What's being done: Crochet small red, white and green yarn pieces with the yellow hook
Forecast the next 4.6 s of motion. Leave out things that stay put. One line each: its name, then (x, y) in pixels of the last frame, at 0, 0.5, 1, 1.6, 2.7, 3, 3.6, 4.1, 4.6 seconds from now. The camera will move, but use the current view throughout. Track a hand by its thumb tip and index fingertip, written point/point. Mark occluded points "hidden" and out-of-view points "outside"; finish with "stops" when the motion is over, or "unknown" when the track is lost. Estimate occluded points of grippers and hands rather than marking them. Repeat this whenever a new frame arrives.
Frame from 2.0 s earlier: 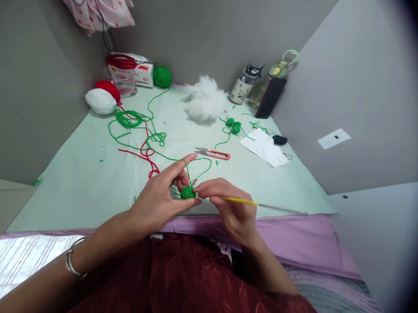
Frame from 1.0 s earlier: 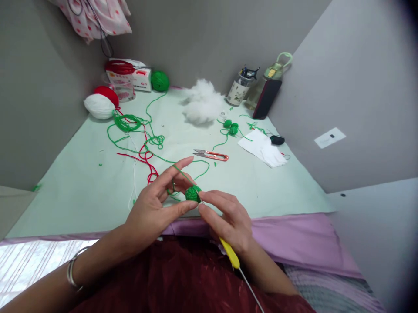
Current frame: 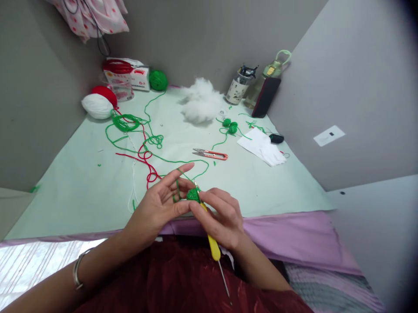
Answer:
yellow crochet hook: (214, 245) (247, 229) (243, 187) (241, 186) (238, 181) (233, 179) (239, 177) (226, 179) (216, 200)
small green crochet piece: (193, 195) (189, 197) (186, 198) (184, 198) (189, 188) (189, 185) (181, 192) (187, 191) (187, 196)
loose green yarn strand: (152, 143) (153, 143) (153, 143) (154, 143) (150, 143) (147, 142) stops
left hand: (196, 200)/(193, 166) (196, 202)/(196, 165) (189, 195)/(200, 173) (187, 186)/(202, 176) (184, 175)/(197, 169) (192, 178)/(197, 163) (186, 181)/(199, 169) (184, 178)/(189, 162) (189, 181)/(187, 157)
right hand: (198, 210)/(185, 211) (218, 207)/(203, 202) (222, 190)/(213, 191) (219, 187)/(212, 187) (214, 178)/(207, 177) (209, 174)/(199, 173) (214, 175)/(206, 176) (199, 177)/(190, 175) (191, 186)/(180, 179)

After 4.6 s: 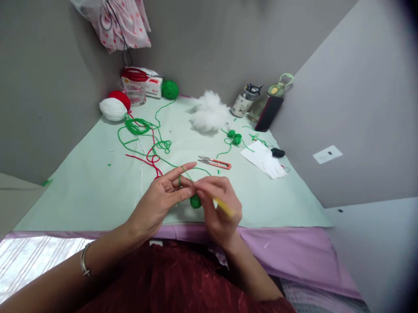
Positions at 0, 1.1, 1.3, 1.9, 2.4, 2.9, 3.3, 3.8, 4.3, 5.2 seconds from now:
yellow crochet hook: (224, 207) (232, 183) (208, 216) (240, 181) (240, 190) (242, 180) (209, 211) (236, 178) (225, 190) (136, 195)
small green crochet piece: (195, 201) (195, 196) (192, 198) (193, 200) (182, 196) (182, 197) (185, 199) (194, 197) (190, 193) (154, 171)
left hand: (199, 187)/(196, 164) (203, 187)/(201, 163) (198, 178)/(198, 163) (199, 183)/(198, 163) (197, 180)/(201, 168) (199, 181)/(199, 163) (199, 179)/(200, 165) (199, 176)/(202, 163) (201, 176)/(201, 164) (144, 155)/(153, 139)
right hand: (200, 191)/(192, 184) (205, 180)/(198, 180) (202, 189)/(192, 182) (219, 177)/(212, 179) (214, 183)/(206, 180) (220, 176)/(212, 178) (201, 187)/(193, 181) (211, 175)/(204, 175) (201, 181)/(194, 179) (218, 162)/(210, 164)

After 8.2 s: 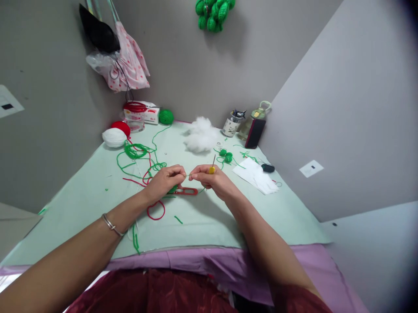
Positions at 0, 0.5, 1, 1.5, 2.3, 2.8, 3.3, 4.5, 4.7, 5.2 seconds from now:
yellow crochet hook: (212, 170) (225, 161) (222, 164) (219, 166) (252, 153) (187, 195) (223, 168) (175, 197) (227, 173) (186, 219)
small green crochet piece: (173, 189) (188, 176) (188, 180) (187, 179) (238, 158) (249, 164) stops
orange thread snips: (183, 191) (183, 191) (183, 191) (183, 191) (183, 191) (175, 191) (216, 179) (211, 178) stops
left hand: (187, 179)/(184, 184) (187, 174)/(194, 170) (192, 178)/(198, 179) (190, 178)/(194, 179) (153, 148)/(158, 149) (170, 159)/(173, 160) (142, 171)/(148, 160) (147, 191)/(152, 184) (146, 191)/(152, 185) (129, 131)/(134, 138)
right hand: (191, 177)/(190, 180) (205, 161)/(205, 165) (202, 164)/(201, 168) (198, 168)/(198, 172) (240, 147)/(238, 151) (183, 199)/(180, 193) (216, 172)/(215, 171) (179, 196)/(175, 198) (226, 175)/(220, 176) (193, 209)/(190, 210)

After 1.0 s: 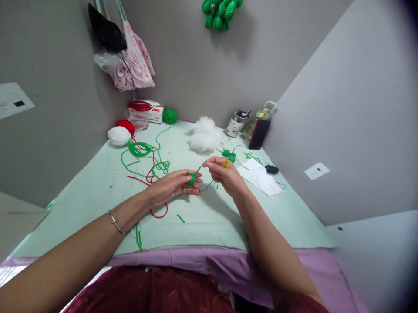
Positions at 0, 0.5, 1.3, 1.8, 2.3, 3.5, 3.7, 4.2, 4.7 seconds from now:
yellow crochet hook: (226, 163) (223, 166) (257, 154) (190, 194) (226, 168) (178, 195) (230, 174) (189, 218) (176, 173)
small green crochet piece: (191, 179) (191, 178) (243, 158) (253, 164) stops
orange thread snips: (187, 190) (187, 190) (187, 190) (179, 189) (220, 179) (216, 178) stops
left hand: (196, 177)/(201, 178) (193, 178)/(198, 178) (157, 146)/(162, 148) (174, 158)/(177, 159) (147, 168)/(152, 158) (150, 189)/(155, 183) (150, 189)/(155, 183) (135, 129)/(140, 136) (155, 175)/(151, 175)
right hand: (206, 163)/(205, 167) (202, 167)/(202, 171) (244, 148)/(242, 151) (186, 198)/(183, 192) (220, 172)/(218, 171) (182, 195)/(178, 197) (229, 176)/(224, 175) (196, 208)/(192, 209) (165, 179)/(167, 177)

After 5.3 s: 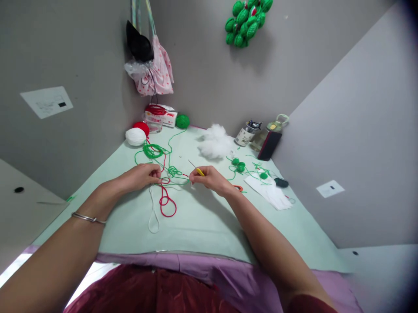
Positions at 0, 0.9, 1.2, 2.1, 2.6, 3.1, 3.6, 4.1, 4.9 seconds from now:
yellow crochet hook: (200, 172) (283, 164) (220, 178) (227, 177) (233, 173) (226, 177) (225, 177) (218, 180) (194, 196)
loose red yarn strand: (165, 197) (165, 197) (165, 197) (165, 197) (165, 197) (165, 197) (165, 197) (165, 197) (170, 189)
loose green yarn strand: (170, 171) (171, 172) (173, 157) (167, 166) (165, 166) (169, 167) (169, 166) (172, 158) (159, 157)
left hand: (165, 179)/(160, 179) (183, 144)/(185, 157) (207, 142)/(206, 161) (211, 170)/(212, 177) (206, 174)/(209, 166) (207, 180)/(210, 165) (207, 173)/(209, 168) (195, 159)/(195, 155) (165, 178)/(168, 170)
right hand: (192, 179)/(191, 182) (264, 157)/(258, 160) (206, 175)/(203, 178) (214, 172)/(213, 177) (226, 164)/(214, 173) (204, 177)/(204, 178) (204, 177)/(204, 179) (201, 182)/(200, 186) (188, 201)/(185, 203)

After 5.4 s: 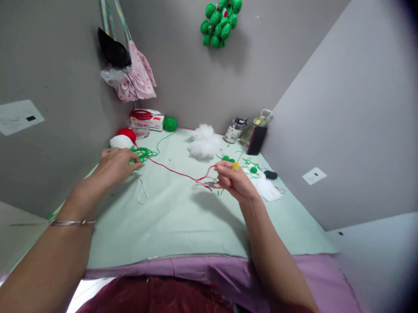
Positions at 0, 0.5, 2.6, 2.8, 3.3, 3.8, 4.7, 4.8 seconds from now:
yellow crochet hook: (235, 166) (222, 170) (222, 169) (214, 176) (217, 151) (194, 144) (382, 131) hidden
red yarn ball: (127, 135) (127, 135) (129, 135) (134, 137) (145, 108) (136, 72) (138, 118) (139, 128)
loose red yarn strand: (189, 177) (191, 179) (176, 191) (176, 191) (175, 190) (170, 159) (255, 118) hidden
left hand: (148, 162)/(142, 162) (184, 184)/(178, 197) (136, 132)/(133, 126) (138, 131)/(134, 126) (152, 118)/(147, 100) (146, 80)/(130, 59) (146, 118)/(134, 108) (149, 131)/(138, 120)
right hand: (216, 167)/(216, 171) (203, 171)/(203, 175) (206, 171)/(205, 180) (200, 177)/(199, 188) (203, 148)/(200, 150) (179, 140)/(177, 155) (326, 127)/(288, 143) unknown

